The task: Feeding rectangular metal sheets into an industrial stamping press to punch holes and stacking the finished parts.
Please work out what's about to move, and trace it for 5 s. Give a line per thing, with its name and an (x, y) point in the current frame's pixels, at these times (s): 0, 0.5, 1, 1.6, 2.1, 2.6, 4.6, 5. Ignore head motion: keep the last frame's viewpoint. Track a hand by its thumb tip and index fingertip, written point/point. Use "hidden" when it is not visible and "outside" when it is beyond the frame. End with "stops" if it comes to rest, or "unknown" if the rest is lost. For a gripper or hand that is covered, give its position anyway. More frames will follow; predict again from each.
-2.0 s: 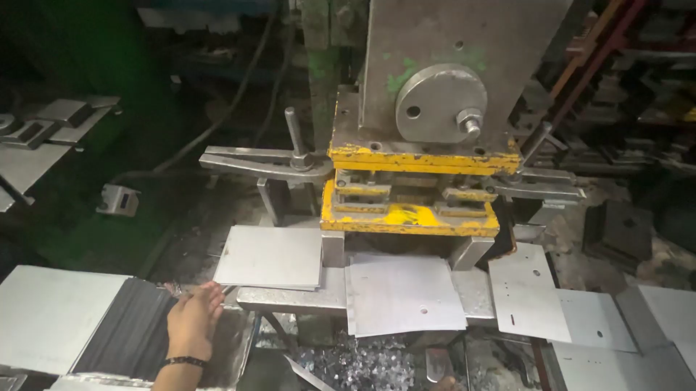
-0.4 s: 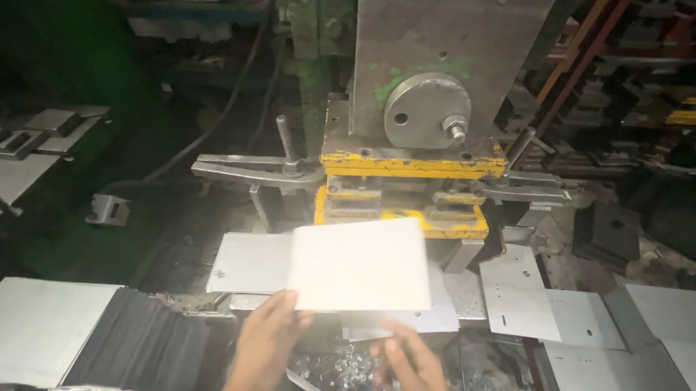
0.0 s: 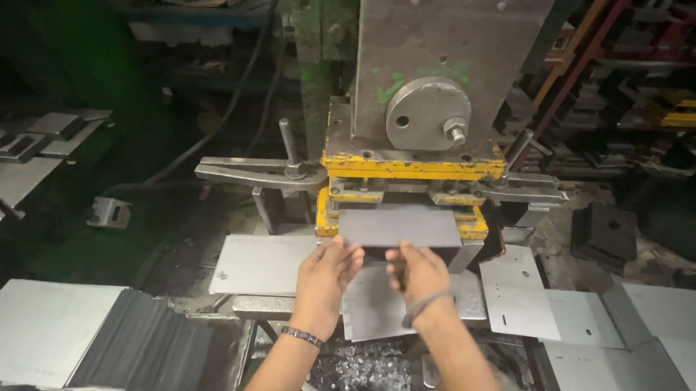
rectangular metal sheet: (398, 226) (394, 206) (396, 206) (399, 207) (403, 299) stops
rectangular metal sheet: (264, 265) (264, 265) (264, 265) (264, 265) (264, 265) (262, 264) (246, 256) (408, 240)
left hand: (338, 244)/(347, 242) (288, 255)/(290, 251) (313, 292)/(290, 259) (312, 292)/(290, 259) (300, 285)/(282, 258) (200, 298)/(206, 292) (204, 301)/(209, 296) (350, 260)/(356, 259)
right hand: (406, 244)/(401, 248) (398, 205)/(391, 210) (408, 205)/(401, 211) (409, 208)/(405, 210) (415, 329)/(407, 346) (412, 370)/(409, 382) unknown

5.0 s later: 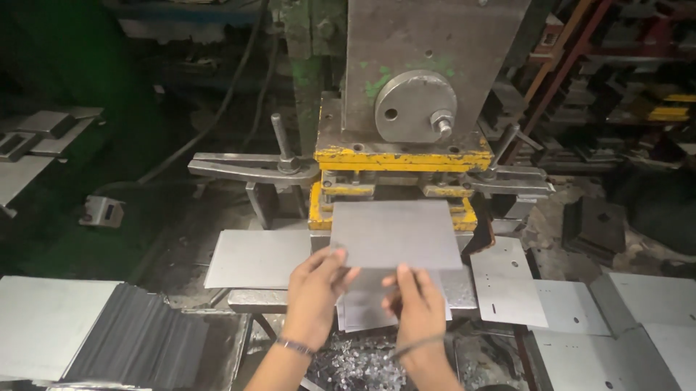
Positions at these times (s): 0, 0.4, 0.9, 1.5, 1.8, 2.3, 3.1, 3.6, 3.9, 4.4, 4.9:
rectangular metal sheet: (395, 234) (393, 202) (387, 203) (395, 198) (394, 200) (392, 202) (402, 292) (389, 294) stops
rectangular metal sheet: hidden hidden hidden hidden hidden hidden hidden (236, 233) (260, 278) (229, 288) (390, 247)
left hand: (338, 254)/(345, 253) (317, 243)/(328, 240) (295, 267)/(286, 252) (308, 293)/(300, 270) (310, 291)/(299, 275) (306, 292)/(297, 274) (275, 299)/(285, 267) (167, 229)/(173, 232) (208, 303)/(215, 308) (162, 299)/(176, 305) (322, 264)/(334, 265)
right hand: (402, 269)/(392, 271) (393, 198)/(390, 203) (394, 199)/(390, 203) (398, 198)/(393, 202) (398, 198)/(393, 204) (397, 200)/(393, 205) (409, 313)/(397, 339) (408, 333)/(397, 350) (404, 335)/(396, 350) (407, 341)/(399, 355) (389, 291)/(380, 280)

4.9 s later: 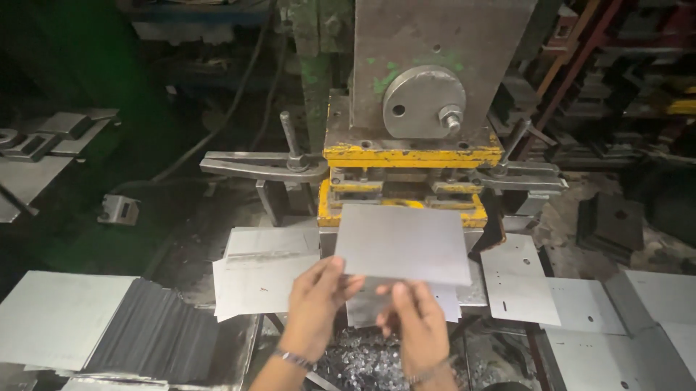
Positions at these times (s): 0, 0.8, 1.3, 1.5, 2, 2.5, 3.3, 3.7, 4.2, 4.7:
rectangular metal sheet: (402, 244) (404, 199) (406, 199) (405, 199) (405, 201) (409, 285) (402, 288) stops
rectangular metal sheet: (266, 285) (266, 285) (266, 285) (278, 285) (278, 293) (273, 272) (414, 201) (405, 196) (406, 196) (406, 235)
left hand: (334, 261)/(346, 262) (301, 264)/(310, 261) (226, 290)/(203, 291) (230, 305)/(221, 313) (221, 308)/(216, 320) (198, 307)/(213, 307) (338, 254)/(347, 253) (429, 329)/(439, 320) unknown
right hand: (401, 289)/(393, 278) (403, 195)/(401, 200) (406, 195)/(402, 201) (405, 195)/(402, 201) (408, 195)/(407, 200) (421, 318)/(414, 330) (402, 197)/(397, 202) (402, 194)/(401, 201) (404, 195)/(400, 201) (409, 190)/(406, 195)

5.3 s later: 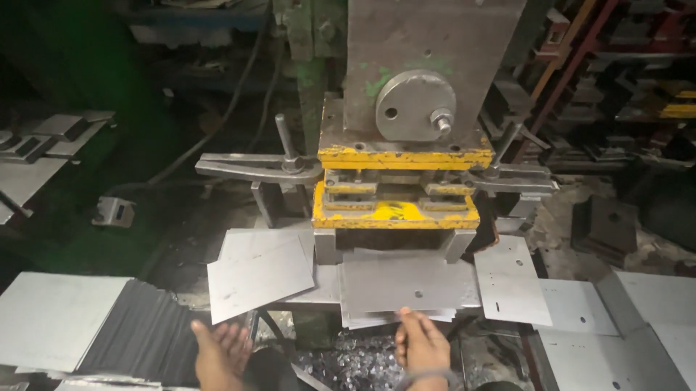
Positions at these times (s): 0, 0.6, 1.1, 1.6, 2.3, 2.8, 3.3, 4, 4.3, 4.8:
rectangular metal sheet: (398, 282) (394, 297) (394, 297) (394, 297) (394, 297) (394, 297) (394, 297) hidden hidden hidden
rectangular metal sheet: (260, 278) (259, 279) (221, 296) (400, 248) (394, 206) (396, 207) (398, 208) (391, 292) stops
rectangular metal sheet: hidden hidden (266, 277) (266, 277) (266, 277) (266, 277) (266, 277) (293, 298) (352, 295) (390, 208)
left hand: (200, 325)/(232, 327) (210, 314)/(225, 321) (159, 321)/(174, 328) (325, 266)/(339, 266) (301, 271)/(305, 270) (322, 309)/(290, 262) (322, 307)/(291, 265) (292, 239)/(284, 254) (297, 248)/(290, 249) (305, 299)/(277, 261)
right hand: (406, 307)/(403, 318) (396, 323)/(382, 344) (393, 342)/(377, 363) (389, 291)/(380, 286) (393, 200)/(393, 206) (396, 201)/(397, 208) (400, 215)/(400, 221) (371, 325)/(353, 322) (375, 312)/(367, 309) (410, 222)/(406, 224)

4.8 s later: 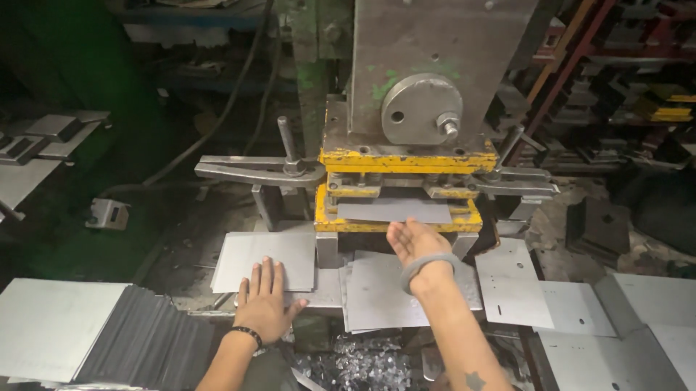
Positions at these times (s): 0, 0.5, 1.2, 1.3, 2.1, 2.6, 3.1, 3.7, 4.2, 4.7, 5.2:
rectangular metal sheet: (394, 211) (396, 203) hidden hidden (397, 199) (408, 272) (403, 292) stops
rectangular metal sheet: (264, 261) (264, 261) (264, 261) (264, 261) (264, 261) (264, 261) (259, 278) (357, 276) (396, 222) (392, 201) (396, 200)
rectangular metal sheet: hidden hidden hidden hidden hidden hidden hidden (253, 262) (253, 262) (253, 262) (269, 266)
left hand: (304, 301)/(275, 262) (309, 298)/(274, 263) (309, 296)/(274, 263) (309, 296)/(274, 263) (309, 297)/(273, 263) (310, 294)/(274, 259) (323, 321)/(298, 269) (288, 235)/(294, 233) (344, 239)/(348, 235) (300, 246)/(304, 243) (326, 300)/(296, 262)
right hand: (411, 223)/(407, 225) (393, 201)/(392, 206) (394, 199)/(394, 205) (395, 200)/(394, 205) (397, 201)/(394, 205) (409, 311)/(401, 320) (394, 347)/(386, 364) (374, 338)/(364, 336) (395, 241)/(388, 246) (389, 199)/(386, 203) (391, 199)/(389, 204)

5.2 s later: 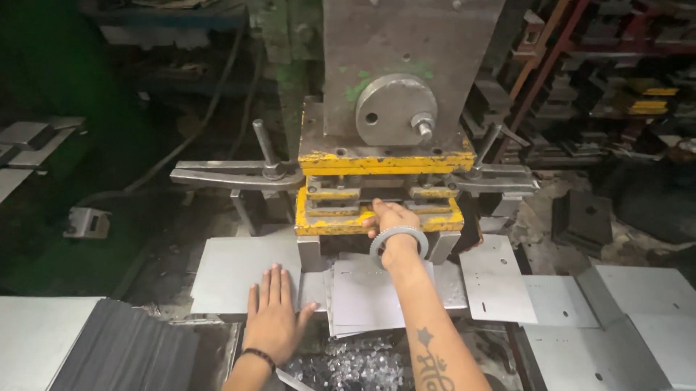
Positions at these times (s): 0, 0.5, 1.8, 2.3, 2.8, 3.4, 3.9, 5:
rectangular metal sheet: (378, 202) hidden (384, 290) (370, 293) stops
rectangular metal sheet: (246, 276) (256, 279) (264, 291) (335, 315) (401, 238) (376, 210) (383, 206) (371, 207)
left hand: (313, 305)/(281, 268) (304, 320)/(282, 274) (271, 321)/(278, 282) (254, 245)/(255, 244) (323, 233)/(328, 231) (259, 257)/(255, 251) (302, 316)/(268, 273) (297, 327)/(269, 274)
right hand: (375, 202)/(373, 206) (375, 202)/(372, 206) (388, 308)/(383, 328) (371, 335)/(363, 343) (381, 237)/(376, 243) (372, 200)/(370, 207) (380, 198)/(374, 204) (382, 202)/(375, 203)

